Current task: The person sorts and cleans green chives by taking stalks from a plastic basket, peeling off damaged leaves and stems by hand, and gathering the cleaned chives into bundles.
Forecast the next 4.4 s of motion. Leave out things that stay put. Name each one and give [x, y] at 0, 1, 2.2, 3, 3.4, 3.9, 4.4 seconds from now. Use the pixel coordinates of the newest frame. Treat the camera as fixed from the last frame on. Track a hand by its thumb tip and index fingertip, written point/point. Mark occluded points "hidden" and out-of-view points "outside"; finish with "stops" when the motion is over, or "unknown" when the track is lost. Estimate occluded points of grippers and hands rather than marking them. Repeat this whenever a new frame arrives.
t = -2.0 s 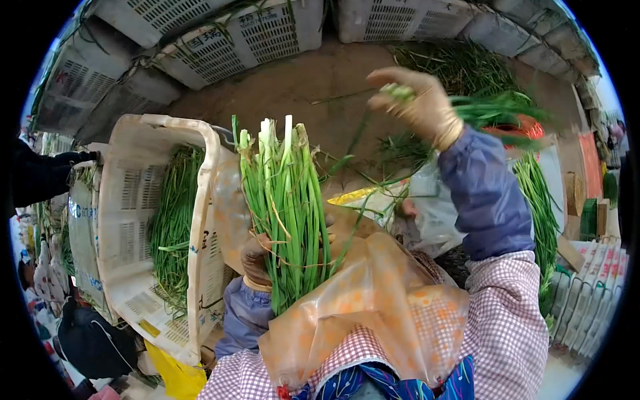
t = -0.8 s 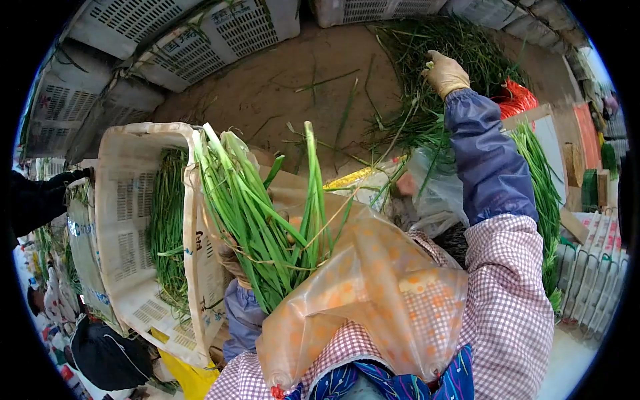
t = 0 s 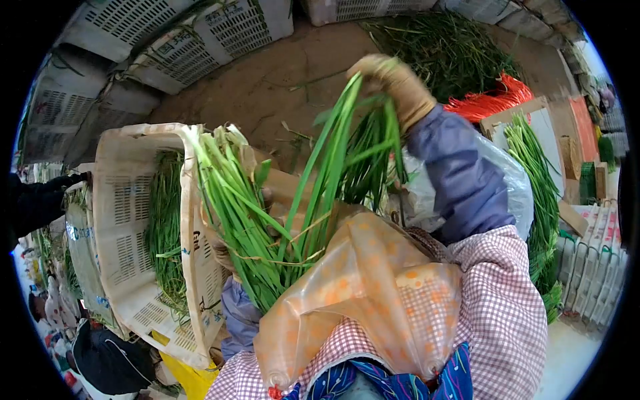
bunch of chives with withered leaves: [245, 220] [245, 213] [262, 203] [263, 212] [267, 211] [266, 202] [252, 207]
bunch of cleaned green chives: [370, 145] [363, 159] [401, 117] [371, 159] [377, 153] [388, 106] [362, 169]
left hand: [221, 242]/[250, 192] [209, 229]/[261, 187] [231, 220]/[276, 190] [224, 229]/[266, 186] [228, 226]/[271, 184] [241, 231]/[272, 191] [238, 225]/[269, 187]
right hand: [370, 64]/[362, 69] [312, 126]/[311, 124] [349, 84]/[348, 77] [339, 119]/[339, 106] [340, 118]/[333, 105] [368, 66]/[368, 60] [330, 133]/[326, 142]

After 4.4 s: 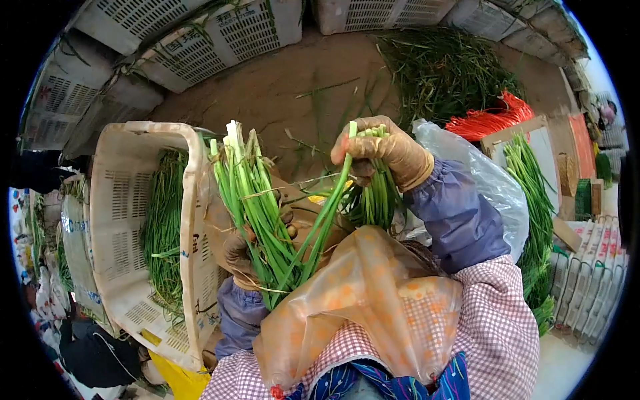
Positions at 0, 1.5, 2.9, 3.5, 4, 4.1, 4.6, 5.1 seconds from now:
bunch of chives with withered leaves: [260, 215] [283, 200] [276, 217] [280, 207] [284, 209] [281, 211] [281, 220] [268, 224]
bunch of cleaned green chives: [373, 185] [353, 187] [373, 168] [364, 186] [359, 188] [365, 186] [412, 157] [384, 156]
left hand: [245, 232]/[276, 196] [304, 212]/[294, 183] [285, 206]/[305, 192] [283, 209]/[298, 190] [283, 211]/[302, 194] [276, 212]/[296, 195] [266, 216]/[292, 193] [252, 225]/[281, 189]
right hand: [344, 148]/[339, 156] [298, 159]/[304, 160] [380, 95]/[371, 94] [327, 143]/[325, 140] [308, 154]/[307, 149] [323, 150]/[321, 144] [374, 108]/[370, 96] [391, 78]/[391, 79]

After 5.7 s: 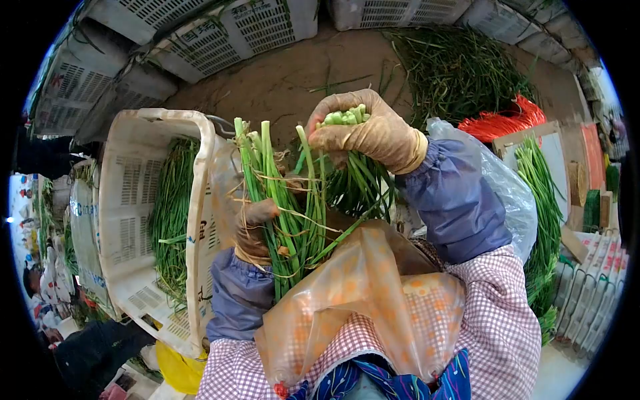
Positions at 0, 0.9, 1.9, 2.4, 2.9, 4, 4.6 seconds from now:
bunch of chives with withered leaves: [283, 208] [251, 224] [274, 212] [271, 213] [282, 207] [290, 210] [249, 224]
bunch of cleaned green chives: [357, 175] [395, 131] [369, 178] [384, 162] [446, 111] [375, 189] [389, 180]
left hand: [260, 201]/[291, 178] [235, 230]/[248, 171] [278, 179]/[287, 157] [282, 194]/[291, 172] [279, 177]/[293, 172] [316, 192]/[311, 173] [255, 173]/[259, 159]
right hand: [315, 139]/[309, 126] [409, 53]/[411, 53] [333, 146]/[332, 140] [377, 88]/[381, 91] [467, 53]/[465, 53] [337, 152]/[340, 149] [354, 134]/[355, 132]

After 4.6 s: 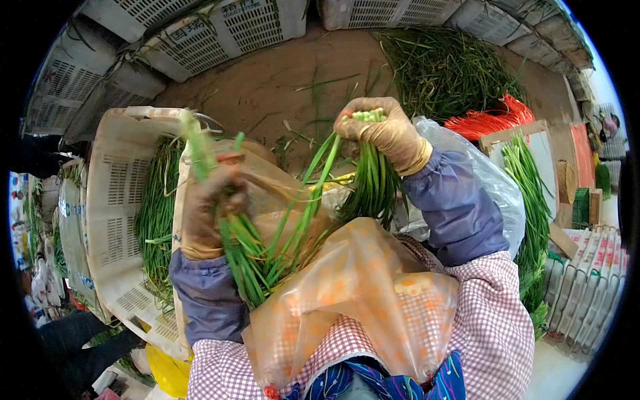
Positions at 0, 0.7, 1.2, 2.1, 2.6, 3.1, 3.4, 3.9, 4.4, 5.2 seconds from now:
bunch of chives with withered leaves: [232, 220] [254, 201] [282, 198] [281, 206] [296, 206] [291, 203] [292, 204] [292, 203] [290, 208] [284, 206]
bunch of cleaned green chives: [373, 175] [375, 175] [395, 137] [357, 188] [359, 188] [370, 188] [377, 184] [407, 165] [360, 193] [393, 170]
left hand: [238, 168]/[242, 154] [267, 157]/[268, 151] [294, 177]/[299, 165] [298, 180]/[294, 173] [311, 191]/[315, 171] [312, 189]/[305, 181] [317, 188]/[312, 185] [311, 187]/[304, 180] [308, 191]/[308, 181] [299, 197]/[299, 188]
right hand: [337, 129]/[338, 127] [339, 144]/[339, 140] [377, 104]/[379, 98] [314, 169]/[311, 164] [324, 175]/[319, 170] [329, 174]/[320, 158] [339, 153]/[338, 144] [364, 117]/[361, 110] [324, 165]/[323, 163] [367, 114]/[366, 109]

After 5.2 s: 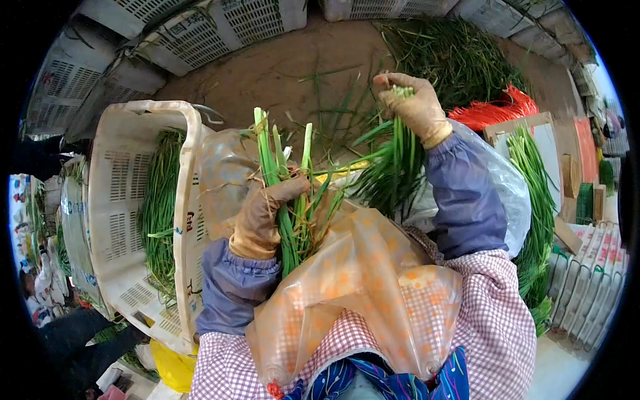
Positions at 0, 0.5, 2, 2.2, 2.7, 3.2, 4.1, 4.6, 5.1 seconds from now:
bunch of chives with withered leaves: [285, 195] [282, 194] [265, 200] [247, 201] [320, 145] [266, 179] [221, 203] [294, 122] [316, 140]
bunch of cleaned green chives: [397, 158] [378, 147] [385, 130] [418, 100] [407, 113] [468, 83] [431, 105] [424, 113] [409, 130]
left hand: [301, 185]/[300, 176] [295, 174]/[305, 168] [286, 179]/[289, 172] [270, 181]/[270, 176] [356, 116]/[352, 100] [274, 139]/[283, 117] [214, 157]/[224, 161] [335, 76]/[328, 64] [327, 112]/[334, 102]
right hand: [370, 101]/[368, 96] [390, 70]/[388, 71] [375, 61]/[374, 60] [426, 34]/[423, 33] [431, 18]/[410, 17] [524, 33]/[508, 28] [429, 28]/[428, 31] [437, 23]/[431, 27] [386, 62]/[377, 56]

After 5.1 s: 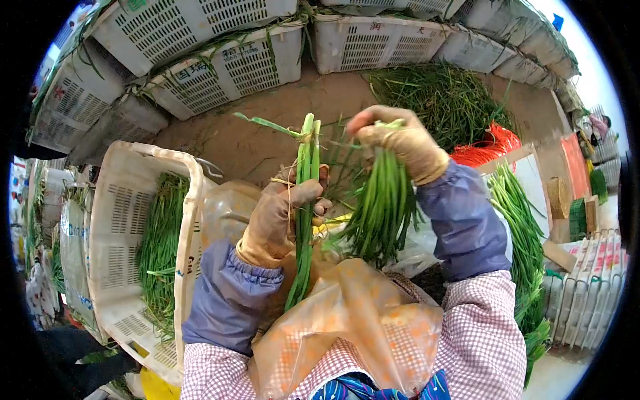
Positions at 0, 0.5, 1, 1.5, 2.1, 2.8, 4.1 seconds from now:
bunch of chives with withered leaves: [305, 205] [294, 219] [304, 218] [297, 230] [299, 234] [297, 205] [315, 215]
bunch of cleaned green chives: [383, 195] [363, 196] [350, 213] [373, 217] [353, 217] [363, 225] [363, 221]
left hand: [314, 183]/[321, 171] [309, 197]/[311, 186] [306, 199]/[311, 193] [297, 208]/[294, 205] [303, 207]/[321, 208] [307, 208]/[294, 201] [313, 203]/[299, 179]
right hand: [364, 137]/[357, 129] [350, 125]/[349, 125] [309, 172]/[308, 166] [333, 180]/[332, 177] [324, 193]/[313, 183] [317, 186]/[318, 173] [343, 164]/[341, 163]

